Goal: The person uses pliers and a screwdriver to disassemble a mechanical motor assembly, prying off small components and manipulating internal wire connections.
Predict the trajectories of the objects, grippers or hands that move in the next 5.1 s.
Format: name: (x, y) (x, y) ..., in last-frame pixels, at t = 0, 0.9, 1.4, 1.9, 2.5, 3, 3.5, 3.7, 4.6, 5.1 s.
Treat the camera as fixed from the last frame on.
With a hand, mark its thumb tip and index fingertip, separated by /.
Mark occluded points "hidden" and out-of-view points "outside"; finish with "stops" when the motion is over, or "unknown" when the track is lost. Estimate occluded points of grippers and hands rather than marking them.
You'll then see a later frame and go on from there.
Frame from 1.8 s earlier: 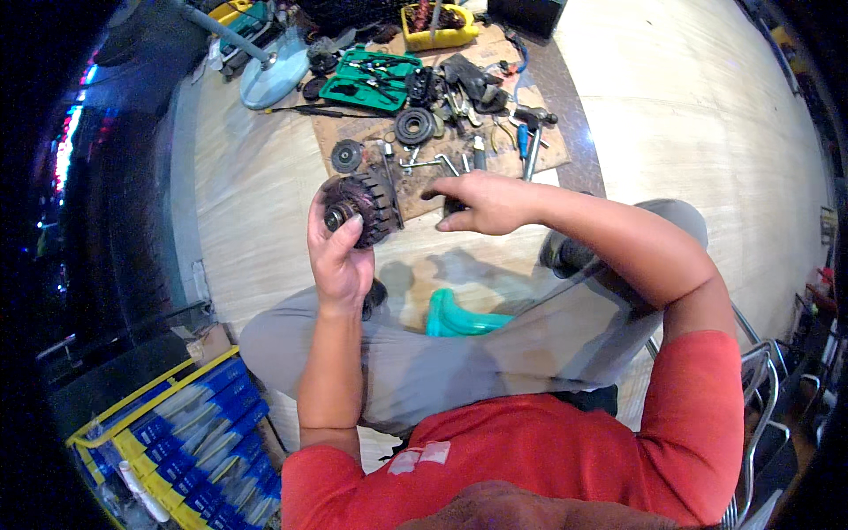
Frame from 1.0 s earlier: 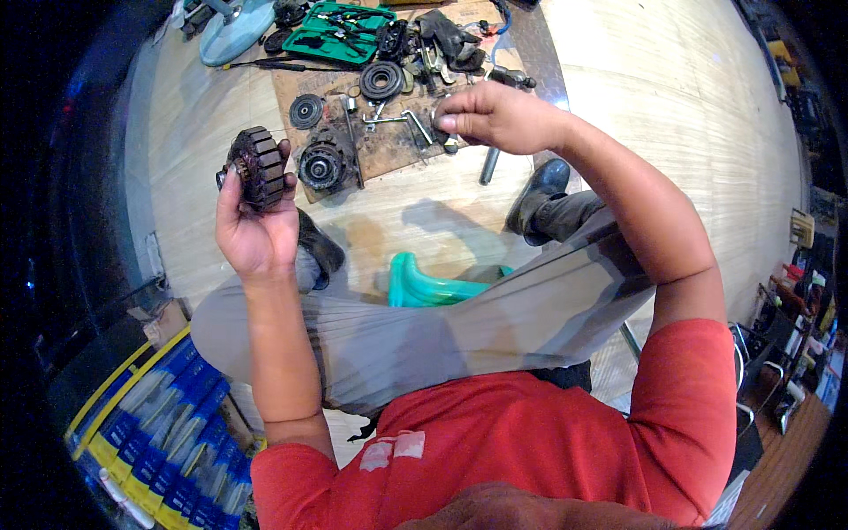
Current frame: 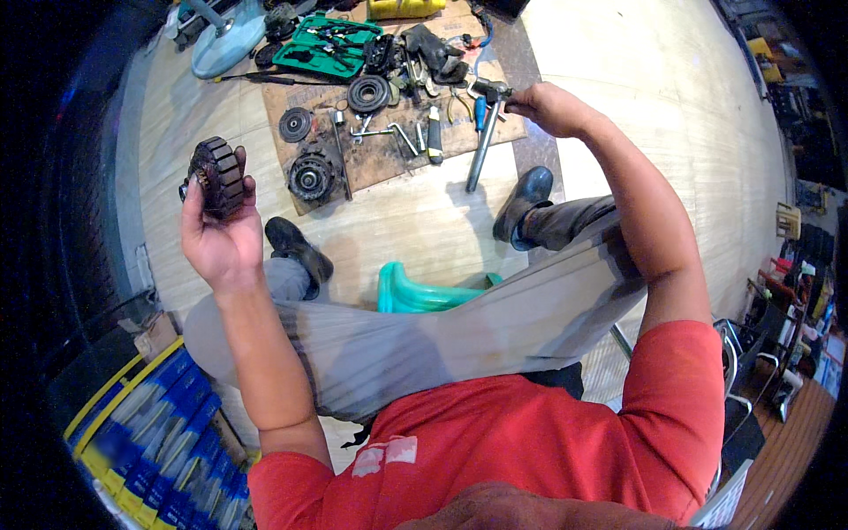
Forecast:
dark slotted motor armature with copper windings: (216, 178) (218, 176) (299, 185) (354, 200) (341, 186) (272, 173) (344, 185) (298, 177) (218, 170) (327, 186)
left hand: (187, 188)/(202, 153) (194, 186)/(207, 150) (287, 208)/(283, 139) (370, 233)/(350, 152) (363, 201)/(332, 149) (272, 179)/(260, 142) (350, 205)/(325, 146) (291, 184)/(283, 142) (193, 184)/(206, 147) (330, 203)/(314, 142)
right hand: (515, 108)/(516, 108) (597, 92)/(598, 95) (419, 152)/(400, 101) (402, 186)/(386, 171) (422, 171)/(417, 162) (418, 162)/(423, 150) (380, 179)/(375, 176) (385, 152)/(383, 150) (519, 111)/(528, 111) (442, 177)/(418, 110)

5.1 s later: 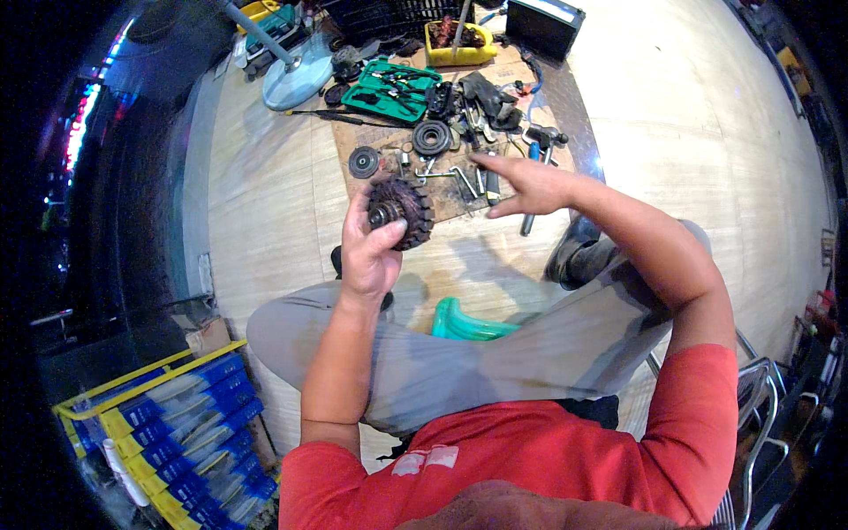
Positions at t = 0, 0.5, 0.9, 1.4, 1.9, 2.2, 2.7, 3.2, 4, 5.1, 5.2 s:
dark slotted motor armature with copper windings: (398, 213) (431, 233) (410, 214) (356, 202) (420, 214) (363, 200) (323, 195) (368, 203) (436, 232) (398, 207) (403, 209)
left hand: (399, 227)/(388, 176) (445, 260)/(428, 195) (427, 224)/(401, 185) (358, 205)/(351, 176) (427, 226)/(406, 180) (345, 205)/(350, 177) (293, 201)/(313, 175) (349, 209)/(355, 177) (454, 257)/(429, 195) (401, 215)/(383, 175) (408, 218)/(388, 177)
right hand: (497, 215)/(476, 154) (466, 211)/(457, 207) (484, 206)/(478, 198) (493, 196)/(492, 187) (446, 220)/(431, 207) (468, 176)/(474, 182) (553, 139)/(552, 139) (565, 178)/(547, 147) (473, 202)/(464, 197) (469, 240)/(438, 193) (481, 258)/(442, 215)

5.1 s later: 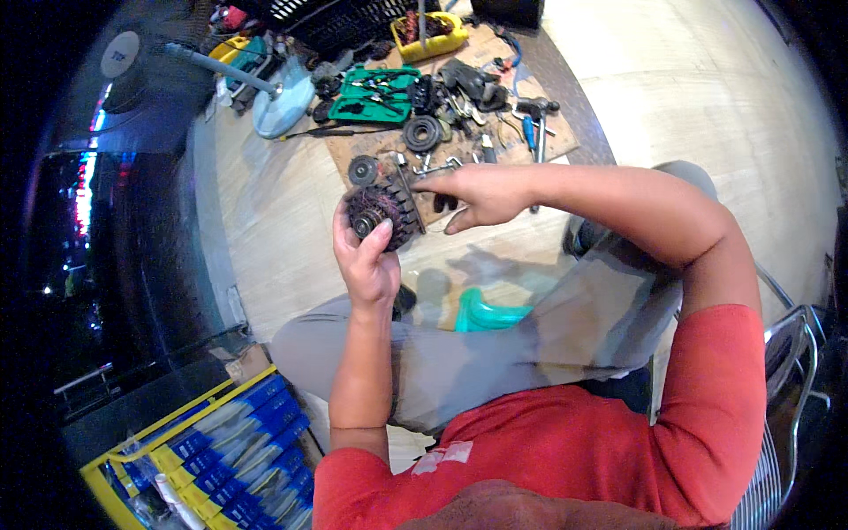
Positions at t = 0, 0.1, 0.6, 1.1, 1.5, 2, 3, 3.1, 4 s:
dark slotted motor armature with copper windings: (379, 216) (384, 217) (328, 220) (385, 222) (374, 220) (362, 221) (425, 235) (426, 235) (335, 212)
left hand: (381, 224)/(359, 188) (389, 225)/(365, 189) (316, 234)/(314, 197) (386, 239)/(365, 188) (366, 236)/(356, 190) (340, 236)/(343, 188) (440, 257)/(414, 196) (444, 259)/(418, 197) (323, 219)/(325, 192)
right hand: (459, 233)/(420, 193) (475, 249)/(430, 213) (489, 153)/(509, 142) (445, 231)/(409, 184) (432, 183)/(439, 182) (478, 150)/(485, 144) (450, 207)/(435, 200) (449, 200)/(438, 199) (481, 162)/(488, 158)

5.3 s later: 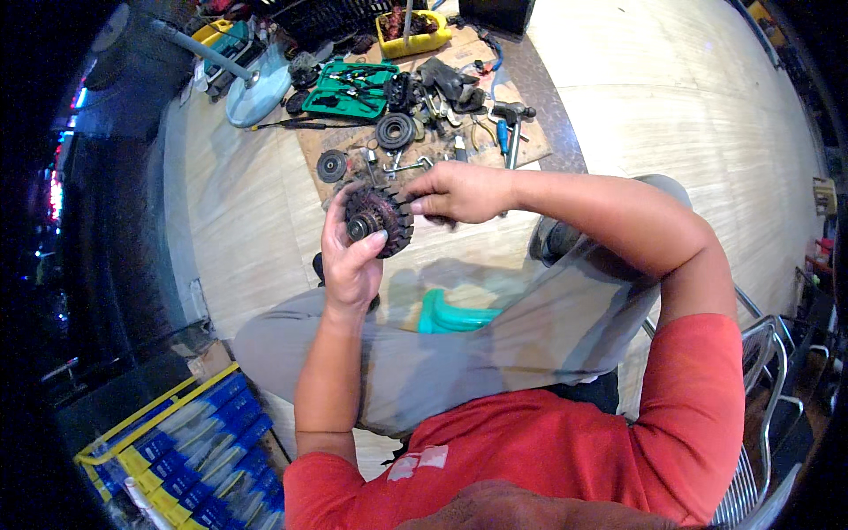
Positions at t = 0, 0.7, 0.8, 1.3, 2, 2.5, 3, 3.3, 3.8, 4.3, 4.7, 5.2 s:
dark slotted motor armature with copper windings: (376, 220) (356, 222) (364, 226) (394, 234) (320, 211) (358, 211) (340, 220) (285, 214) (280, 219) (355, 215) (387, 227) (400, 232)
left hand: (380, 238)/(362, 184) (357, 241)/(344, 185) (364, 246)/(351, 187) (409, 260)/(386, 196) (317, 212)/(308, 188) (362, 219)/(341, 184) (333, 229)/(324, 191) (262, 231)/(267, 195) (258, 236)/(264, 200) (355, 226)/(338, 184) (401, 244)/(373, 189) (419, 250)/(390, 195)
right hand: (414, 217)/(409, 215) (448, 172)/(451, 167) (456, 164)/(456, 158) (430, 207)/(412, 192) (451, 183)/(466, 173) (434, 225)/(410, 181) (436, 177)/(440, 173) (516, 105)/(523, 95) (580, 44)/(597, 48) (526, 159)/(493, 102) (431, 223)/(407, 195) (432, 192)/(426, 183)

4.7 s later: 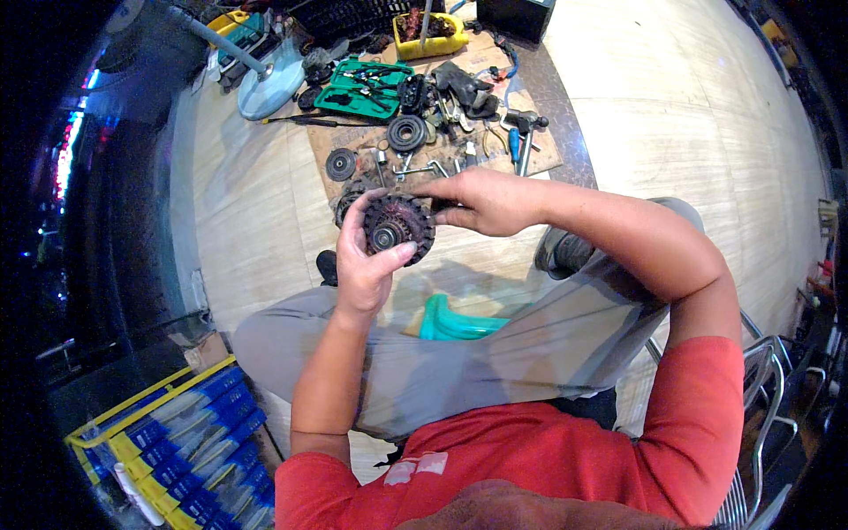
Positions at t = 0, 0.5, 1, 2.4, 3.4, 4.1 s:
dark slotted motor armature with copper windings: (396, 229) (409, 235) (334, 206) (312, 211) (417, 241) (360, 212)
left hand: (410, 248)/(384, 190) (428, 255)/(401, 197) (335, 209)/(320, 182) (295, 220)/(301, 187) (434, 272)/(412, 202) (365, 218)/(348, 180)
right hand: (441, 228)/(418, 198) (444, 196)/(438, 187) (475, 185)/(484, 179) (484, 153)/(490, 146) (449, 210)/(442, 201) (470, 212)/(486, 198)

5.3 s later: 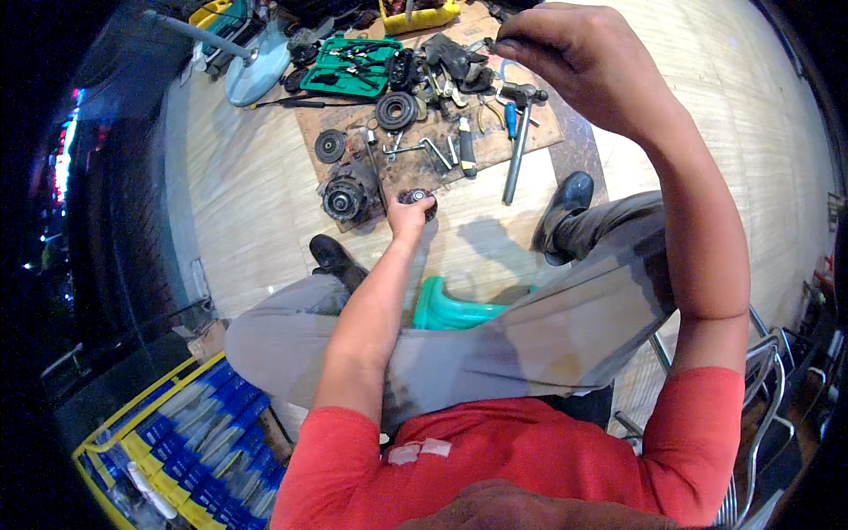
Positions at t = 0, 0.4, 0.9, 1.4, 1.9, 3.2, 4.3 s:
dark slotted motor armature with copper windings: (419, 204) (419, 172) (413, 175) (406, 178) stops
left hand: (429, 201)/(408, 190) (433, 171)/(404, 162) (439, 134)/(444, 119) (272, 111)/(299, 78) (240, 118)/(250, 105) (334, 138)/(339, 132) (259, 109)/(262, 100)
right hand: (510, 52)/(521, 44) (528, 54)/(529, 45) (458, 68)/(458, 65) (405, 116)/(403, 107) (386, 154)/(379, 142) (338, 126)/(331, 110) (319, 131)/(321, 118)

